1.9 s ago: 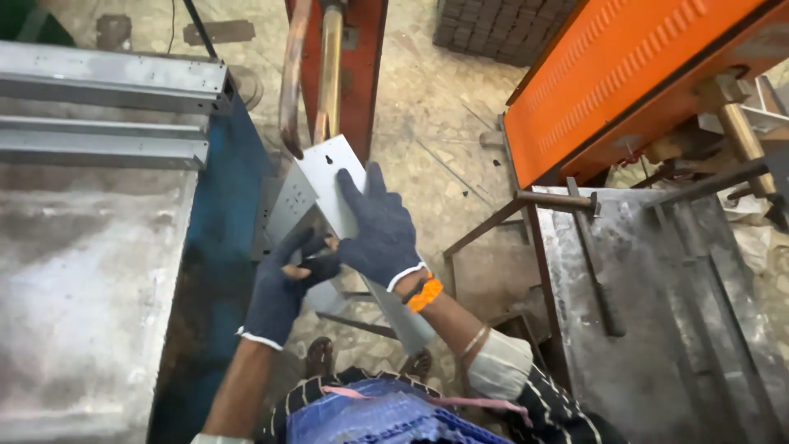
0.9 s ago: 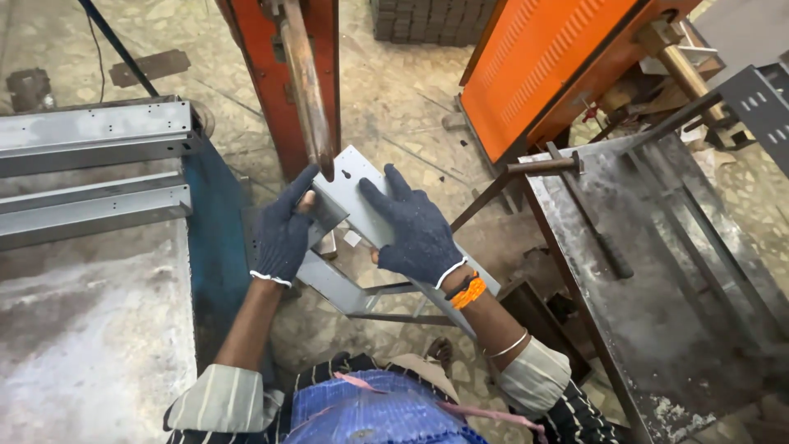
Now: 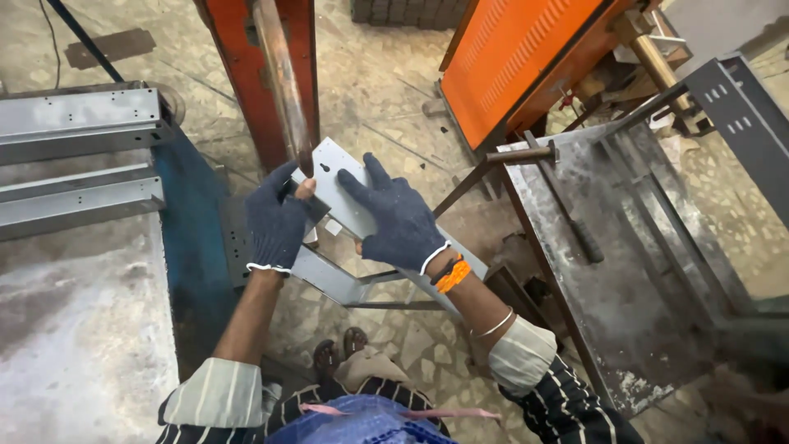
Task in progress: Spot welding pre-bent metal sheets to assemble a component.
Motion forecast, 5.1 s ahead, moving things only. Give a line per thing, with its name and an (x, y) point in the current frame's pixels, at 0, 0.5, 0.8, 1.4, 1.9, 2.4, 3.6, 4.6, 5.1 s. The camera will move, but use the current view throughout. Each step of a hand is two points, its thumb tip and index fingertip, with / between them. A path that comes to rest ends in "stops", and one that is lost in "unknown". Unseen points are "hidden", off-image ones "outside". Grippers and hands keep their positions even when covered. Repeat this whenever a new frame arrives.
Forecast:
grey sheet-metal frame: (367, 237) (379, 235) (379, 243) (391, 244) (388, 235) (388, 241) (389, 243) (393, 243) (386, 229)
small metal plate: (308, 207) (315, 207) (317, 207) (321, 217) (322, 207) (320, 210) (314, 201) hidden hidden
left hand: (312, 181)/(294, 164) (313, 181)/(295, 151) (313, 184)/(294, 148) (308, 179)/(310, 160) (309, 178)/(315, 163) (305, 180)/(312, 163) (361, 212)/(282, 155) (339, 192)/(306, 173) (327, 173)/(293, 156)
right hand: (360, 247)/(339, 172) (370, 248)/(346, 174) (362, 242)/(360, 167) (362, 241)/(354, 175) (360, 234)/(352, 169) (360, 245)/(346, 170) (363, 245)/(348, 171) (365, 245)/(351, 174) (350, 225)/(342, 158)

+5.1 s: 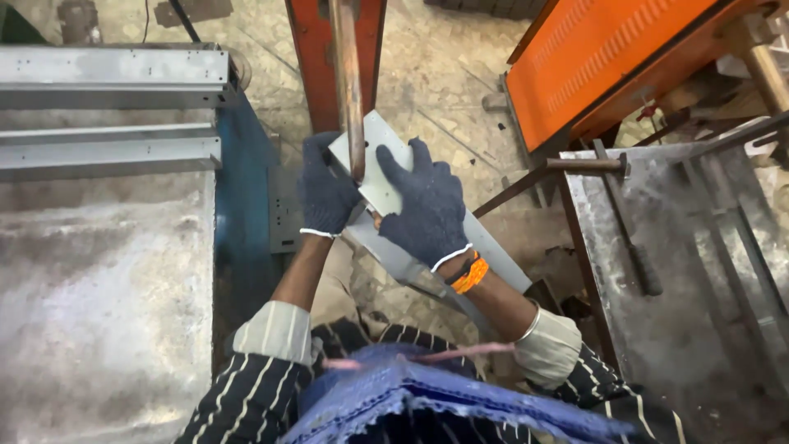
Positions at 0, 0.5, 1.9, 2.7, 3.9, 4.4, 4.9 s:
grey sheet-metal frame: (417, 228) (436, 216) (409, 261) (445, 301) (475, 269) (479, 245) (482, 247)
hammer: (588, 164) (588, 164) (588, 164) (588, 164) (588, 164) (600, 167) (630, 178)
small metal plate: hidden (362, 193) (360, 198) (376, 255) hidden hidden hidden
small metal plate: hidden hidden hidden hidden (441, 192) (438, 179) (448, 177)
left hand: (365, 162)/(334, 140) (390, 205)/(346, 158) (387, 216)/(358, 159) (371, 250)/(375, 215) (439, 210)/(437, 217) (441, 198)/(432, 209) (445, 193)/(439, 199)
right hand: (380, 220)/(382, 150) (417, 219)/(394, 157) (386, 254)/(404, 175) (403, 286)/(446, 202) (573, 206)/(553, 177) (556, 170)/(565, 168) (615, 191)/(619, 185)

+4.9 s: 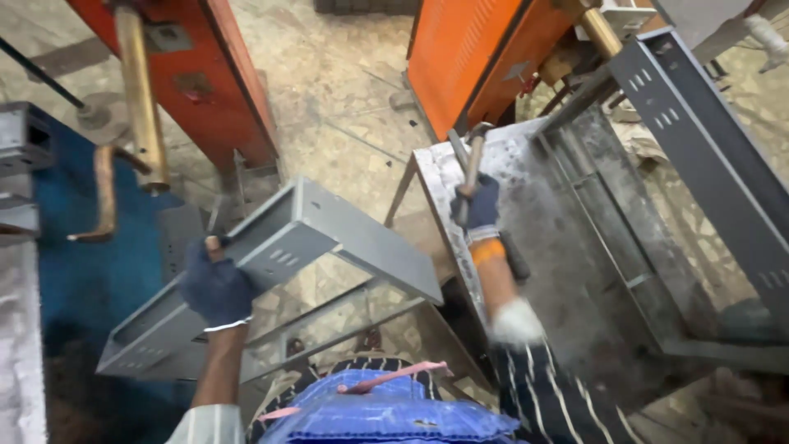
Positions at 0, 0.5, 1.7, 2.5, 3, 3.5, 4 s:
grey sheet-metal frame: (281, 284) (286, 294) (264, 313) (219, 307) (242, 296) (198, 308) (172, 313)
hammer: (471, 170) (379, 227) (438, 194) (458, 203) stops
small metal plate: (218, 218) (243, 215) (200, 240) (235, 220) (196, 249) (245, 204) hidden
left hand: (210, 238)/(220, 243) (235, 235)/(242, 240) (189, 262)/(202, 266) (233, 250)/(224, 247) (195, 277)/(198, 275) (236, 227)/(233, 236) outside
right hand: (461, 187)/(467, 178) (374, 250)/(380, 217) (429, 200)/(440, 178) (243, 281)/(244, 278) (300, 280)/(309, 269) (254, 282)/(266, 262) (227, 291)/(257, 273)

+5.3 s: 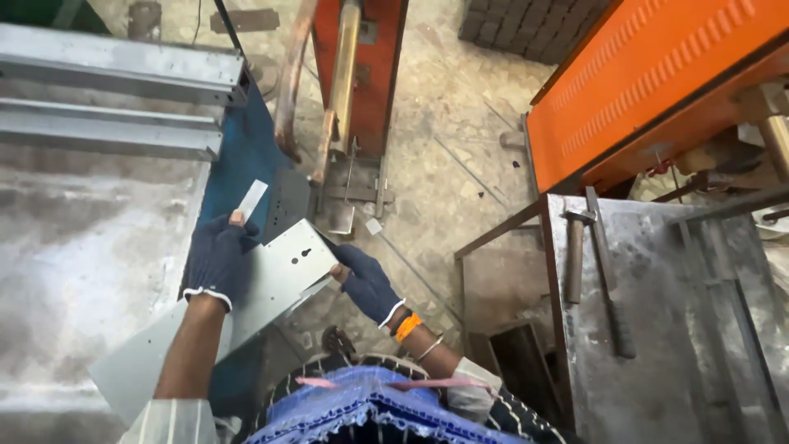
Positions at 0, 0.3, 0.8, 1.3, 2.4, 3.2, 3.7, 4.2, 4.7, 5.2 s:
grey sheet-metal frame: (234, 314) (231, 295) (253, 231) (251, 233) (256, 231) (255, 229) (252, 239) (247, 246) stops
small metal plate: (250, 201) (232, 185) (243, 126) (243, 129) (344, 178) (323, 174) (323, 183) (318, 193) (317, 201) (319, 205)
left hand: (239, 214)/(253, 229) (215, 199)/(234, 220) (227, 134)/(241, 154) (229, 140)/(246, 162) (265, 164)/(261, 148) (270, 157)/(266, 151) (271, 161)/(266, 154) (263, 167)/(260, 163) stops
right hand: (332, 268)/(334, 250) (312, 247)/(330, 209) (286, 218)/(330, 144) (288, 221)/(325, 146) (355, 183)/(351, 169) (337, 147)/(324, 141) (334, 164)/(323, 145) (325, 168)/(315, 149) (323, 175)/(316, 157) (327, 179)/(320, 159)

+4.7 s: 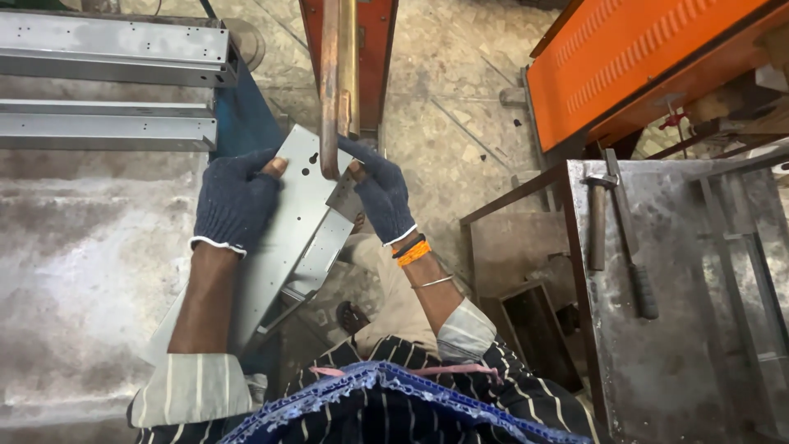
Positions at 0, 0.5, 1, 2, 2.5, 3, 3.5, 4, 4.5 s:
grey sheet-metal frame: (271, 249) (271, 248) (275, 253) (267, 251) (269, 243) (269, 246) (272, 234) (250, 237) (232, 220)
small metal plate: (345, 191) (346, 194) (347, 198) (350, 190) (351, 183) (353, 187) (360, 178) (346, 196) (330, 196)
left hand: (284, 161)/(276, 157) (284, 165)/(280, 156) (288, 168)/(283, 156) (289, 169)/(280, 156) (290, 156)/(286, 151) (292, 157)/(286, 148) (302, 151)/(293, 151) (294, 154)/(289, 146) (288, 140)/(276, 137)
right hand: (350, 162)/(339, 141) (353, 166)/(342, 143) (352, 165)/(347, 149) (315, 202)/(353, 156) (311, 195)/(347, 147) (319, 196)/(356, 152) (325, 185)/(363, 144) (322, 202)/(355, 157) (332, 221)/(346, 152)

